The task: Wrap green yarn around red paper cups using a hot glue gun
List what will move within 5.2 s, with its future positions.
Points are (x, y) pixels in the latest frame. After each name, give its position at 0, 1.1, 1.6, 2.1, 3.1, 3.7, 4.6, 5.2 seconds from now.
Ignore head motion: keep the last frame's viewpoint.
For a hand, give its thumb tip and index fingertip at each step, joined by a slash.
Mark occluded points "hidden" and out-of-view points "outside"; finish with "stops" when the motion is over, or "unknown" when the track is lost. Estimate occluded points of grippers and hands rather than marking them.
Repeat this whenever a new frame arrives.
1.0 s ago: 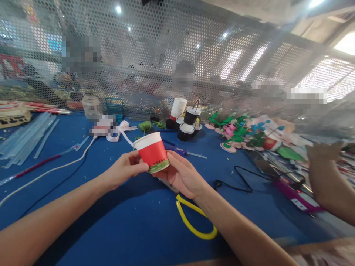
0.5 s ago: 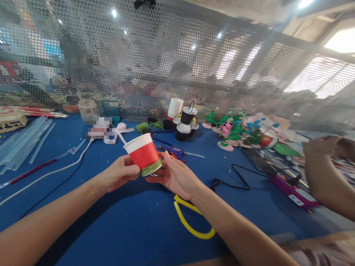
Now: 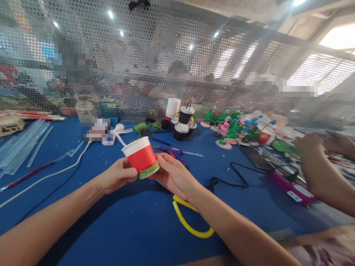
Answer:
red paper cup with green yarn band: (141, 158) (131, 154) (128, 150) stops
blue hot glue gun: (174, 152) (185, 141) (181, 152) (181, 151) (181, 151) (181, 151) (180, 150) (181, 144)
left hand: (140, 173)/(146, 167) (126, 169)/(136, 163) (123, 164)/(135, 158) unknown
right hand: (157, 154)/(152, 158) (182, 156)/(177, 157) (172, 162)/(178, 176) (173, 161)/(181, 178) (173, 163)/(179, 177) (173, 163)/(179, 177) (173, 162)/(177, 174) (175, 154)/(179, 159)

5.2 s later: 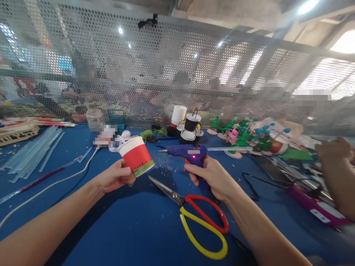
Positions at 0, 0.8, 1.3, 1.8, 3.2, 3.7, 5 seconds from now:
red paper cup with green yarn band: (136, 157) (143, 156) (150, 161) (153, 160) (157, 181) (155, 182) (153, 174)
blue hot glue gun: (189, 153) (183, 166) stops
left hand: (132, 169)/(136, 170) (146, 166)/(145, 166) (156, 173)/(153, 165) (155, 172)/(150, 166) (164, 195)/(157, 159) (163, 191)/(155, 160) (158, 176)/(152, 163)
right hand: (183, 163)/(187, 168) (168, 166)/(171, 161) (156, 172)/(157, 167) (163, 168)/(159, 166) (162, 178)/(161, 164) (161, 177)/(161, 165) (160, 175)/(165, 168)

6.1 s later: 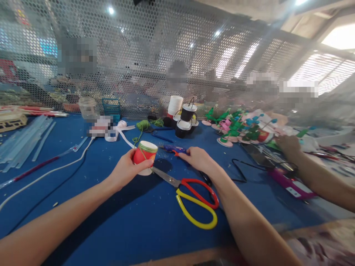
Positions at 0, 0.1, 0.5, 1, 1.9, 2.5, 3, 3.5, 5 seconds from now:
red paper cup with green yarn band: (145, 157) (145, 157) (142, 157) (140, 156) (140, 157) (142, 156) (140, 154) (139, 152) (141, 156)
blue hot glue gun: (177, 151) (178, 152) (183, 133) (172, 157) (168, 164) (169, 162) (170, 162) (170, 162) (175, 161)
left hand: (154, 159)/(146, 151) (154, 159)/(146, 152) (153, 158)/(143, 152) (151, 157)/(143, 151) (151, 158)/(141, 151) (151, 158)/(140, 148) (149, 157)/(137, 145) (148, 157)/(136, 143) (150, 156)/(142, 149)
right hand: (180, 153)/(188, 156) (179, 157)/(187, 158) (177, 149)/(181, 151) (166, 168)/(164, 167) (165, 170)/(164, 170) (165, 169)/(164, 168) (168, 169)/(165, 168) (167, 169)/(168, 168) (171, 167)/(173, 171)

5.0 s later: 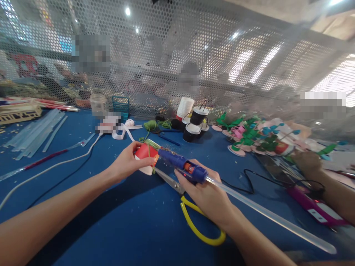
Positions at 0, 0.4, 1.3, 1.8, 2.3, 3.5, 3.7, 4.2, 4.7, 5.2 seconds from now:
red paper cup with green yarn band: (147, 156) (147, 157) (147, 156) (147, 154) (146, 151) (155, 165) (155, 167) (159, 163) (162, 150) (163, 147)
blue hot glue gun: (183, 166) (182, 166) (185, 165) (187, 163) (189, 159) (187, 153) stops
left hand: (157, 158)/(149, 149) (157, 160)/(148, 149) (155, 155)/(150, 149) (154, 153)/(150, 147) (150, 148)/(151, 144) (153, 178)/(159, 148) (150, 180)/(161, 152) (153, 168)/(164, 149) (153, 162)/(154, 165) (160, 163)/(154, 159)
right hand: (178, 171)/(180, 176) (178, 171)/(179, 176) (182, 170)/(178, 173) (185, 169)/(180, 173) (184, 169)/(183, 172) (172, 159)/(170, 156) (173, 163)/(169, 163) (172, 160)/(165, 159) (177, 152)/(169, 155) (177, 151)/(167, 154)

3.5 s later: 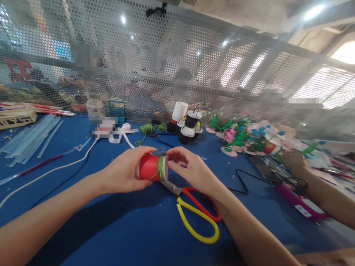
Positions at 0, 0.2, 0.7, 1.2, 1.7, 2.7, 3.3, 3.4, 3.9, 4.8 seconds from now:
red paper cup with green yarn band: (151, 168) (152, 170) (155, 166) (158, 154) (159, 151) (159, 150) (159, 152) (159, 152) (157, 155) (157, 150)
left hand: (150, 180)/(155, 152) (147, 183)/(158, 155) (150, 171)/(160, 152) (150, 165)/(151, 168) (156, 166)/(151, 162) (157, 167)/(152, 175) (158, 165)/(150, 173) (159, 165)/(150, 173) (161, 168)/(155, 162) (161, 166)/(150, 172)
right hand: (168, 162)/(166, 159) (169, 165)/(165, 165) (167, 162)/(161, 162) (173, 155)/(164, 158) (172, 154)/(163, 157) (174, 153)/(168, 153) (173, 155)/(166, 157) stops

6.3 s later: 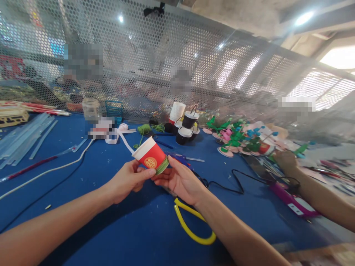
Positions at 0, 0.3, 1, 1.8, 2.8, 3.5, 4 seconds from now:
red paper cup with green yarn band: (151, 156) (151, 155) (149, 157) (153, 165) (149, 179) (150, 180) (150, 177)
left hand: (159, 169)/(152, 167) (159, 168)/(151, 168) (159, 171)/(151, 171) (154, 174)/(147, 147) (147, 159)/(145, 160) (148, 160)/(145, 167) (155, 179)/(151, 152)
right hand: (167, 155)/(158, 161) (164, 162)/(159, 160) (162, 163)/(161, 159) (160, 170)/(162, 156) (157, 173)/(156, 163) (157, 175)/(155, 162) (160, 164)/(156, 159)

